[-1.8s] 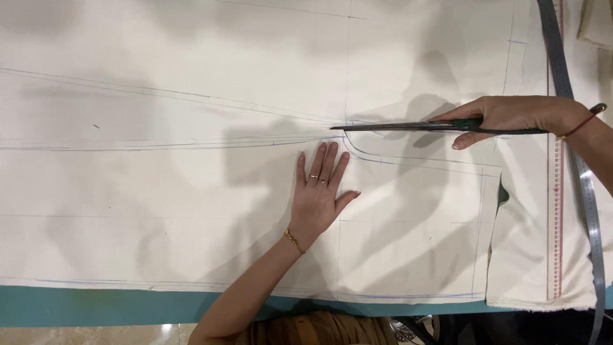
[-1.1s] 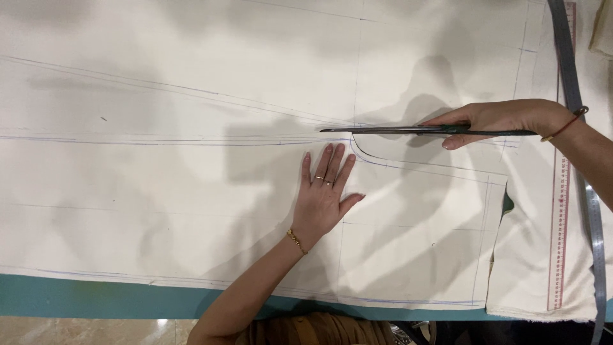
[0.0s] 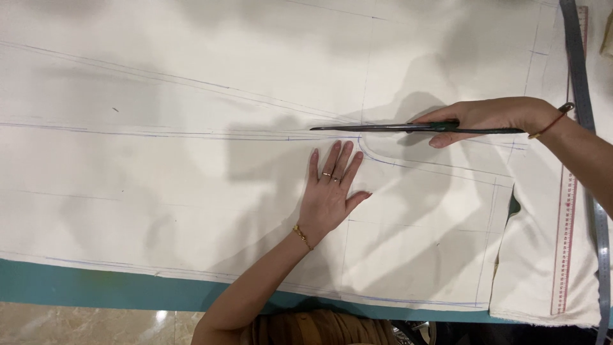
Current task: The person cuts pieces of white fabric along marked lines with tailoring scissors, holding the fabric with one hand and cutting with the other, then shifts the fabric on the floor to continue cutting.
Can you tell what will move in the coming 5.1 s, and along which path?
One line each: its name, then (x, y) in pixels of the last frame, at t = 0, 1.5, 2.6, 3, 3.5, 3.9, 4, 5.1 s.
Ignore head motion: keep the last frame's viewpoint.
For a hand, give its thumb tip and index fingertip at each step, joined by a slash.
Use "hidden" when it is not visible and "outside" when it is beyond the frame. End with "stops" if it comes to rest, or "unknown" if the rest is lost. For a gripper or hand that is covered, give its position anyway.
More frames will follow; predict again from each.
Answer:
large tailoring scissors with green handles: (418, 127) (387, 131) (362, 130) (360, 130) (343, 129) (328, 128) (328, 130) (293, 132)
left hand: (370, 194)/(359, 152) (369, 195)/(358, 152) (365, 196)/(354, 154) (321, 202)/(308, 157) (310, 203)/(297, 157) (310, 204)/(297, 159) (309, 204)/(296, 158) (302, 204)/(292, 159)
right hand: (425, 151)/(418, 128) (391, 151)/(410, 150) (368, 150)/(383, 150) (366, 149)/(384, 147) (347, 149)/(362, 148) (335, 149)/(352, 146) (333, 148)/(350, 147) (298, 149)/(320, 150)

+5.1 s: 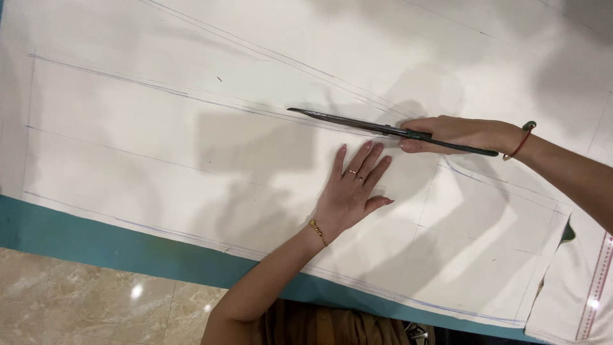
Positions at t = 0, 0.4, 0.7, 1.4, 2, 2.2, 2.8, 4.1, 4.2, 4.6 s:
large tailoring scissors with green handles: (392, 130) (368, 126) (366, 126) (339, 121) (322, 116) (312, 114) (288, 108) (266, 104) (264, 104) (241, 100)
left hand: (389, 202)/(385, 156) (389, 202)/(385, 157) (388, 204)/(384, 159) (242, 149)/(209, 110) (162, 119)/(113, 88) (161, 119)/(113, 88) (161, 118)/(112, 89) (158, 119)/(110, 87) (158, 119)/(110, 87) (159, 119)/(104, 89)
right hand: (401, 148)/(412, 152) (379, 145)/(386, 148) (372, 144)/(382, 146) (345, 141)/(360, 145) (328, 138)/(350, 142) (317, 134)/(342, 140) (291, 128)/(317, 135) (260, 122)/(292, 130) (258, 122)/(286, 126) (240, 118)/(273, 127)

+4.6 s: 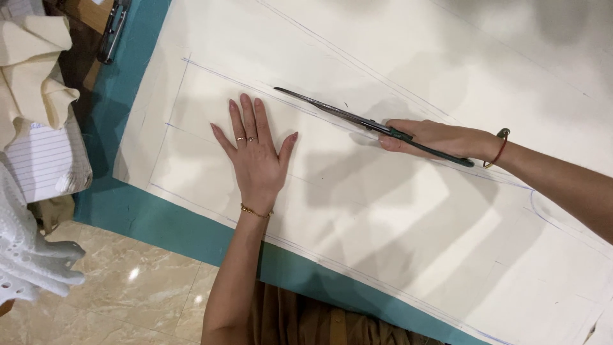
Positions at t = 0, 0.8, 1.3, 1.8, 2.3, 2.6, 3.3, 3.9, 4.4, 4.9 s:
large tailoring scissors with green handles: (375, 126) (353, 119) (345, 114) (330, 110) (331, 112) (327, 106) (297, 98) (297, 97) (282, 90) (276, 88)
right hand: (381, 144)/(394, 153) (358, 135)/(380, 150) (345, 132)/(367, 145) (330, 130)/(359, 140) (327, 126)/(360, 140) (329, 122)/(350, 128) (297, 107)/(319, 128) (290, 111)/(315, 122) (278, 107)/(314, 121) (272, 103)/(301, 118)

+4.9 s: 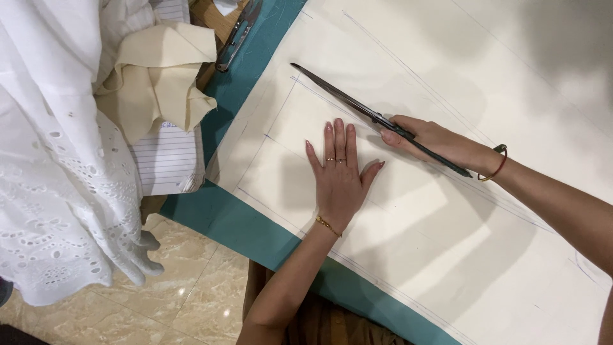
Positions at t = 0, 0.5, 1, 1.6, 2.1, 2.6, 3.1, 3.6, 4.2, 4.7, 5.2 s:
large tailoring scissors with green handles: (382, 120) (367, 112) (361, 109) (378, 131) (384, 286) outside (217, 333) (179, 287) (163, 271) (176, 246) (178, 240)
left hand: (382, 163)/(348, 125) (381, 162)/(347, 125) (380, 162)/(346, 125) (377, 168)/(346, 128) (321, 191)/(304, 149) (236, 200)/(216, 169) (219, 146)/(219, 142) (214, 144)/(218, 136) (218, 158)/(219, 153) (218, 160)/(219, 159) (219, 160)/(221, 159)
right hand: (382, 135)/(394, 149) (366, 128)/(382, 142) (360, 123)/(382, 139) (379, 158)/(380, 169) (376, 318)/(375, 286) outside outside/(219, 305) (178, 299)/(170, 285) (150, 289)/(165, 251) (163, 261)/(162, 245) (158, 259)/(180, 230)

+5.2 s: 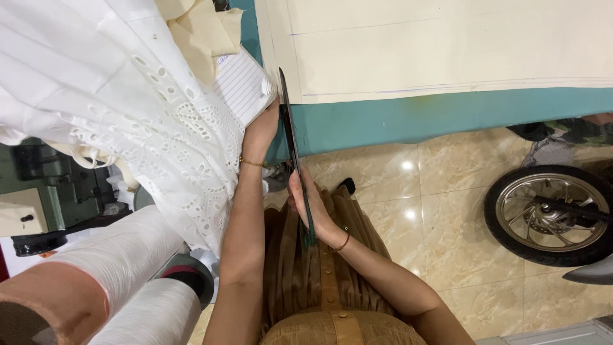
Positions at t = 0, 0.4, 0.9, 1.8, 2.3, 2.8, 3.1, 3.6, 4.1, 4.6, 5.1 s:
large tailoring scissors with green handles: (295, 161) (296, 163) (298, 163) (292, 146) (292, 125) (291, 118) (289, 109) (286, 97) (284, 83) (284, 78) (281, 66)
narrow strip of cream fabric: hidden hidden hidden hidden hidden hidden hidden hidden hidden (270, 49) (267, 32)
left hand: (275, 95)/(274, 100) (275, 94)/(275, 96) (275, 92)/(274, 93) (275, 95)/(276, 100) (280, 99)/(281, 103) (280, 101)/(284, 115) (280, 104)/(283, 117) (280, 107)/(285, 116) (280, 106)/(288, 116) (283, 103)/(288, 106) (282, 94)/(286, 92)
right hand: (295, 174)/(290, 162) (297, 175)/(290, 164) (300, 170)/(285, 169) (295, 148)/(282, 150) (296, 125)/(281, 133) (293, 117)/(282, 130) (293, 106)/(285, 118) (286, 93)/(282, 101) (284, 84)/(278, 107) (285, 75)/(278, 99) (279, 64)/(275, 85)

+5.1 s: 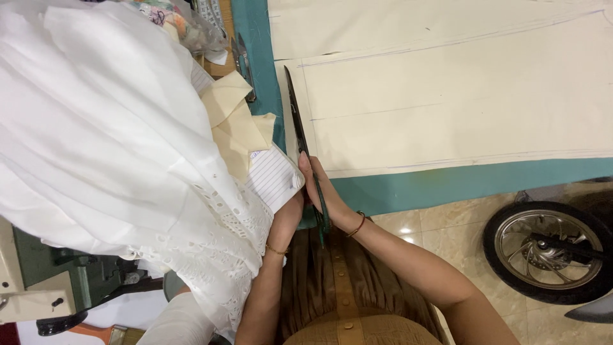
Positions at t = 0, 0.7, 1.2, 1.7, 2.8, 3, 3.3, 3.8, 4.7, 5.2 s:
large tailoring scissors with green handles: (305, 155) (305, 155) (304, 148) (305, 145) (313, 154) (318, 163) (342, 159) (434, 112) (403, 128) (406, 125)
narrow strip of cream fabric: (288, 120) (287, 117) (289, 116) (288, 111) (287, 112) (285, 113) (283, 113) (348, 138) (324, 137) (319, 153)
left hand: (302, 174)/(305, 169) (300, 173)/(303, 174) (303, 181)/(303, 173) (302, 180)/(300, 171) (300, 179)/(301, 172) (295, 179)/(295, 173) (289, 180)/(283, 170) (360, 186)/(356, 187) (315, 188)/(320, 184) (309, 211)/(314, 206)
right hand: (305, 159)/(296, 168) (305, 156)/(298, 173) (304, 153)/(295, 167) (306, 147)/(295, 155) (318, 148)/(300, 163) (325, 162)/(305, 173) (354, 158)/(329, 169) (450, 117)/(416, 128) (417, 119)/(389, 143) (422, 121)/(393, 142)

